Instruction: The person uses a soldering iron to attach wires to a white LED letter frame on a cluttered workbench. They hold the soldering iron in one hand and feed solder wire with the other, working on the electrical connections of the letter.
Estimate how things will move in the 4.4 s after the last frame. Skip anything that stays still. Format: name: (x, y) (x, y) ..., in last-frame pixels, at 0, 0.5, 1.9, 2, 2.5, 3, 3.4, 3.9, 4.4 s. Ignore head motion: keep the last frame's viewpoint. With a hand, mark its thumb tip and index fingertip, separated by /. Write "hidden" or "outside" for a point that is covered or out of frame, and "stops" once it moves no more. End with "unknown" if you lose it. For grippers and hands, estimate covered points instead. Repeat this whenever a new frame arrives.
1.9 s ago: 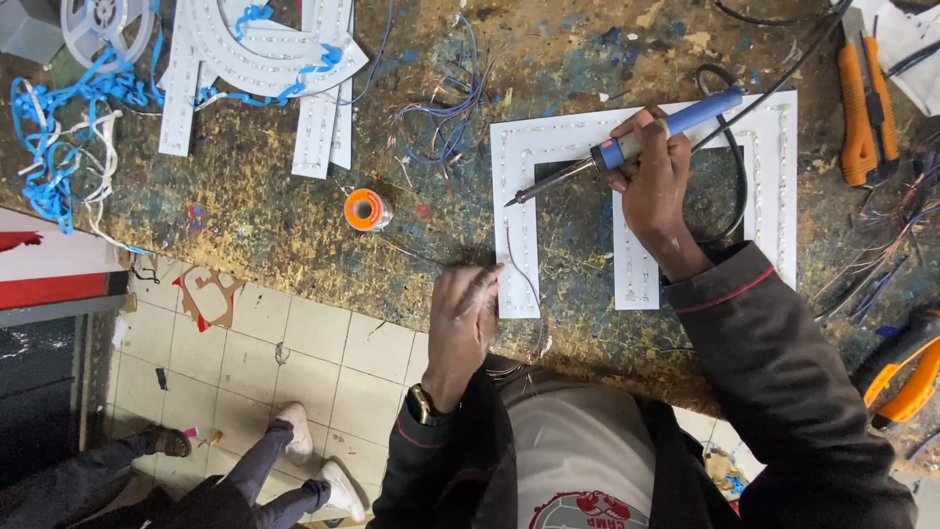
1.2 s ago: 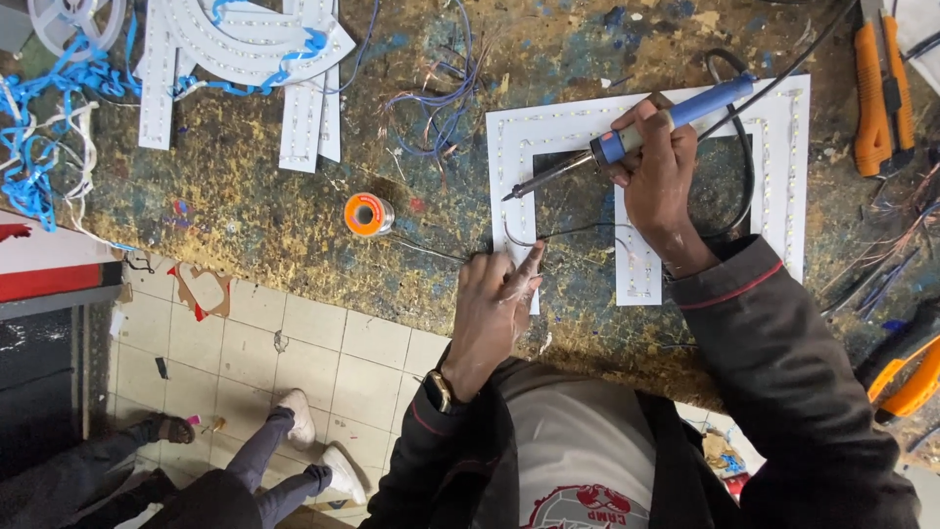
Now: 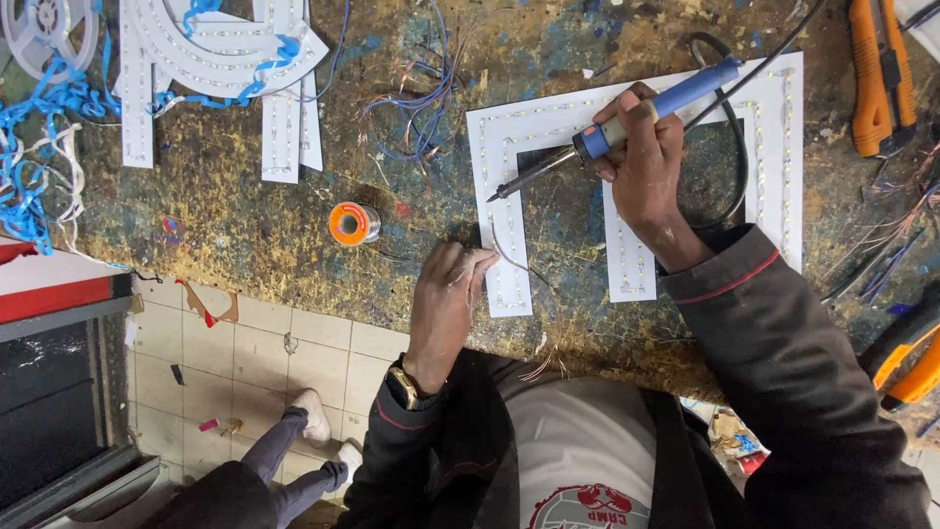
blue-handled soldering iron: (613, 132) (615, 129) (609, 170) (610, 191) (613, 207) stops
left hand: (487, 266)/(488, 254) (490, 262)/(484, 264) (478, 280)/(471, 276) (482, 278)/(475, 278) (487, 282)/(467, 270) (494, 279)/(469, 270) (488, 270)/(472, 282) (487, 270)/(468, 275) (486, 270)/(473, 274)
right hand: (632, 105)/(605, 130) (638, 104)/(607, 124) (607, 137)/(594, 167) (611, 156)/(597, 186) (610, 176)/(601, 200) (609, 184)/(602, 204) (611, 187)/(607, 204) (614, 184)/(609, 198) (615, 181)/(609, 198)

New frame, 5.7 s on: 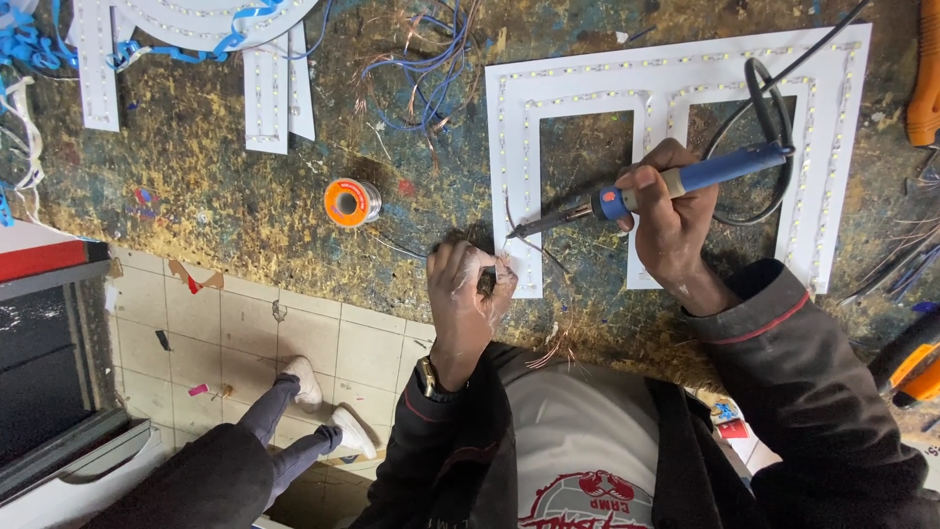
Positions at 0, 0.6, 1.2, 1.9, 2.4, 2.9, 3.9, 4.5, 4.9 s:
blue-handled soldering iron: (640, 194) (645, 234) (667, 185) (692, 171) (686, 158) (680, 184) (644, 207) stops
strand of solder wire: (416, 256) (416, 256) (414, 257) (415, 252) (427, 237) (413, 256) stops
left hand: (507, 265)/(486, 270) (510, 268)/(483, 264) (501, 268)/(480, 265) (478, 271)/(489, 273) (515, 268)/(523, 247) (496, 262)/(490, 260) (505, 264)/(487, 269) (499, 261)/(487, 273) (493, 258)/(484, 277)
right hand: (640, 170)/(634, 186) (637, 222)/(636, 219) (676, 182)/(653, 179) (723, 152)/(698, 169) (710, 160)/(694, 148) (687, 169)/(681, 173) (635, 197)/(634, 206) stops

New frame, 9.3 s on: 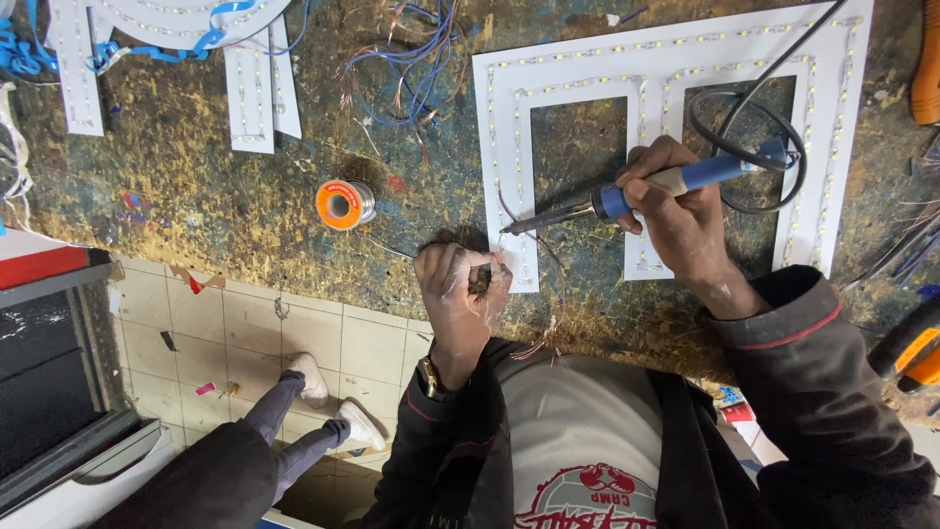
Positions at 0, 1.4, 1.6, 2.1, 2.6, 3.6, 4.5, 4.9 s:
left hand: (499, 249)/(477, 271) (512, 266)/(474, 233) (511, 267)/(471, 235) (503, 261)/(473, 238) (498, 250)/(491, 260) (503, 255)/(485, 254) (505, 261)/(484, 250) (503, 260)/(488, 256)

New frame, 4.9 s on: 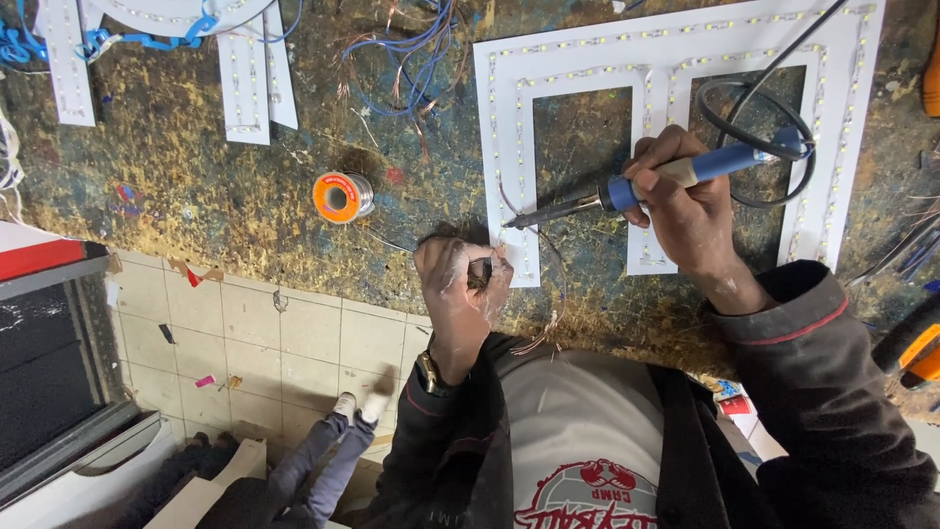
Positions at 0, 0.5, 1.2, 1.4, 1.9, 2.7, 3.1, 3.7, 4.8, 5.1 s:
blue-handled soldering iron: (651, 182) (651, 182) (651, 192) (652, 197) (650, 203) (651, 195) (659, 192) (654, 191) (660, 182) (661, 183)
left hand: (505, 255)/(490, 251) (506, 255)/(492, 253) (509, 258)/(476, 231) (509, 263)/(488, 238) (510, 258)/(486, 239) (508, 255)/(481, 240) (512, 252)/(486, 246) (507, 246)/(494, 254) stops
right hand: (640, 169)/(642, 180) (641, 169)/(644, 178) (635, 179)/(637, 187) (637, 188)/(637, 193) (636, 197)/(637, 201) (642, 188)/(641, 197) (652, 182)/(646, 190) (646, 184)/(644, 190) (652, 176)/(652, 180) (649, 177)/(649, 183)

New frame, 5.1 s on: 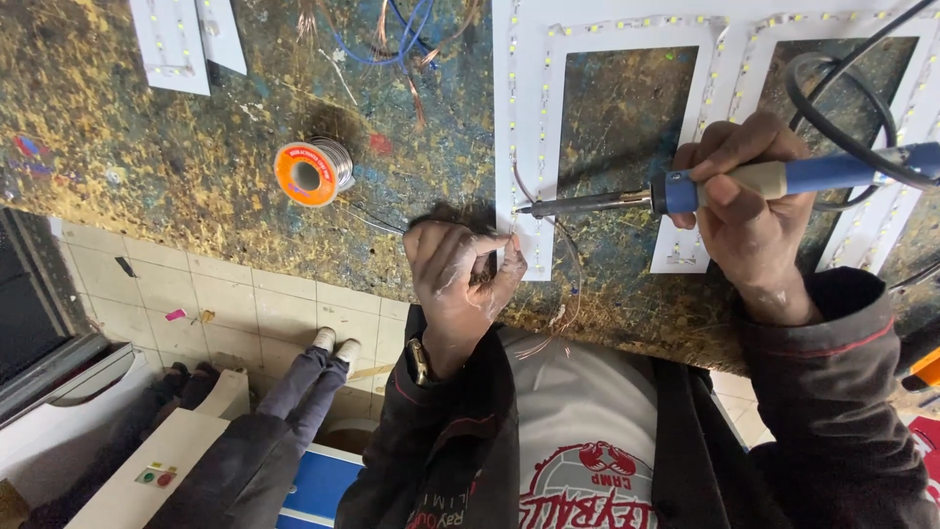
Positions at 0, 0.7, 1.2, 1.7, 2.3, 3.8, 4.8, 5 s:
blue-handled soldering iron: (723, 185) (716, 189) (714, 190) (721, 195) (717, 201) (718, 196) (747, 173) (757, 157)
left hand: (515, 233)/(504, 247) (504, 239)/(486, 260) (512, 239)/(498, 254) (508, 240)/(491, 260) (516, 237)/(503, 254) (502, 236)/(496, 248) (488, 239)/(484, 230) (485, 232)/(484, 223)
right hand: (712, 178)/(705, 180) (707, 181)/(701, 181) (703, 183)/(705, 180) (709, 183)/(711, 184) (707, 195)/(705, 191) (712, 191)/(710, 187) (762, 177)/(749, 159) (790, 160)/(756, 138)

